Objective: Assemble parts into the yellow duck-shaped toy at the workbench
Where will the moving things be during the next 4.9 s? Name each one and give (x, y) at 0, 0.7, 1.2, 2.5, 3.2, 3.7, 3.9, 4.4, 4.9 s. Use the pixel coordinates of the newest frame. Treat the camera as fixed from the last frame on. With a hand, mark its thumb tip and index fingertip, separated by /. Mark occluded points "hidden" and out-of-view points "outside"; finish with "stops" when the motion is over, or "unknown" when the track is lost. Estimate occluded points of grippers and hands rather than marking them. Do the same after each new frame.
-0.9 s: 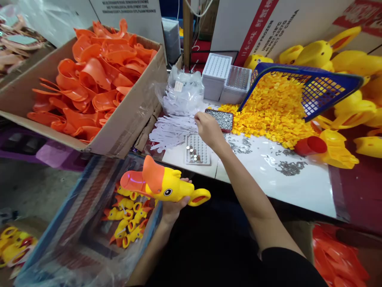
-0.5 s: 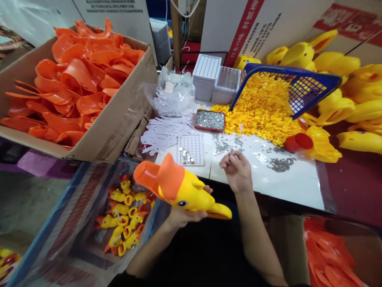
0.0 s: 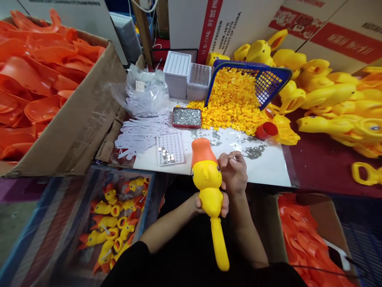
yellow duck toy with orange beak: (209, 191) (230, 186) (220, 181) (224, 181) (221, 181) stops
white plastic pull strip: (233, 159) (267, 174) (256, 175) (238, 174) (232, 173) (219, 186) (211, 179) (209, 174) (210, 170)
left hand: (196, 206)/(224, 188) (220, 189)/(241, 189) (216, 174)/(235, 187) (225, 215)/(221, 220) (215, 210)/(211, 216) (215, 206)/(216, 205) (212, 205)/(213, 204) (213, 209)/(213, 204) (216, 205)/(217, 202)
right hand: (229, 159)/(229, 159) (251, 165)/(250, 166) (239, 167)/(236, 169) (231, 167)/(226, 169) (229, 168)/(224, 167) (227, 168)/(227, 169) (222, 167)/(225, 162) (222, 165)/(230, 147) (232, 170)/(237, 160)

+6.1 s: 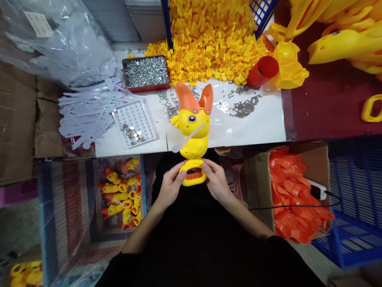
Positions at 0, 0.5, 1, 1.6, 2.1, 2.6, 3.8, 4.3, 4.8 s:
yellow duck toy with orange beak: (194, 136) (193, 132) (188, 130) (197, 131) (199, 128) (197, 130) (237, 112) hidden (174, 157)
left hand: (187, 169)/(191, 162) (180, 168)/(187, 163) (182, 166)/(189, 170) (195, 164)/(192, 171) (194, 163)/(194, 169) (188, 165)/(190, 171) (207, 147)/(214, 122) unknown
right hand: (201, 163)/(193, 162) (205, 170)/(197, 168) (193, 186)/(200, 188) (187, 186)/(198, 192) (184, 184)/(195, 187) (207, 177)/(203, 174) (263, 145)/(297, 132) unknown

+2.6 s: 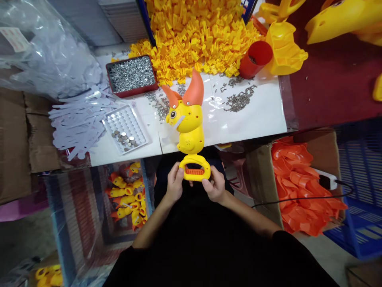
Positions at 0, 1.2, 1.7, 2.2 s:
yellow duck toy with orange beak: (190, 129) (218, 109) hidden (148, 168)
left hand: (184, 167)/(187, 172) (190, 151)/(180, 127) unknown
right hand: (203, 178)/(200, 174) (252, 142)/(286, 127) unknown

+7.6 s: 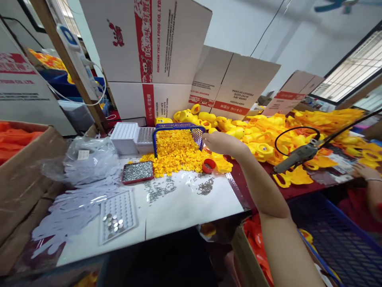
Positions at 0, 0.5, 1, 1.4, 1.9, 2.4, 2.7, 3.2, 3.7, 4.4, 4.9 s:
yellow duck toy body without beak: (235, 132) (222, 142) (206, 154) (119, 247) outside outside outside outside outside stops

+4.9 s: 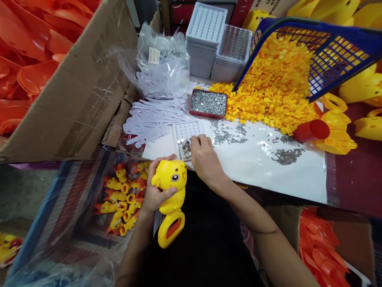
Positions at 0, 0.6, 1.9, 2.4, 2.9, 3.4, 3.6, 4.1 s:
right hand: (196, 148)/(189, 147) (196, 141)/(189, 138) (193, 139)/(185, 135) (195, 139)/(186, 137) (195, 139)/(185, 137) (194, 143)/(185, 139) stops

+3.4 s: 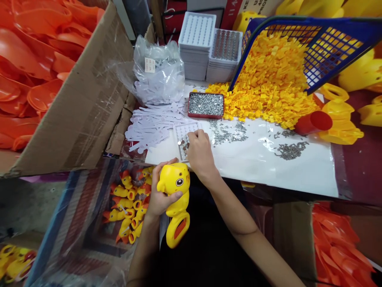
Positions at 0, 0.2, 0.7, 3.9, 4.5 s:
yellow duck toy body without beak: (177, 199) (178, 200) (179, 201) (219, 208) (225, 205)
small silver button battery: hidden hidden (186, 140) (245, 164) (242, 154)
left hand: (182, 192)/(168, 164) (183, 191)/(167, 164) (182, 190)/(166, 165) (224, 170)/(210, 157) (231, 173)/(210, 152)
right hand: (195, 144)/(185, 141) (194, 144)/(185, 143) (193, 147)/(187, 142) (245, 169)/(247, 168) (250, 160)/(238, 156)

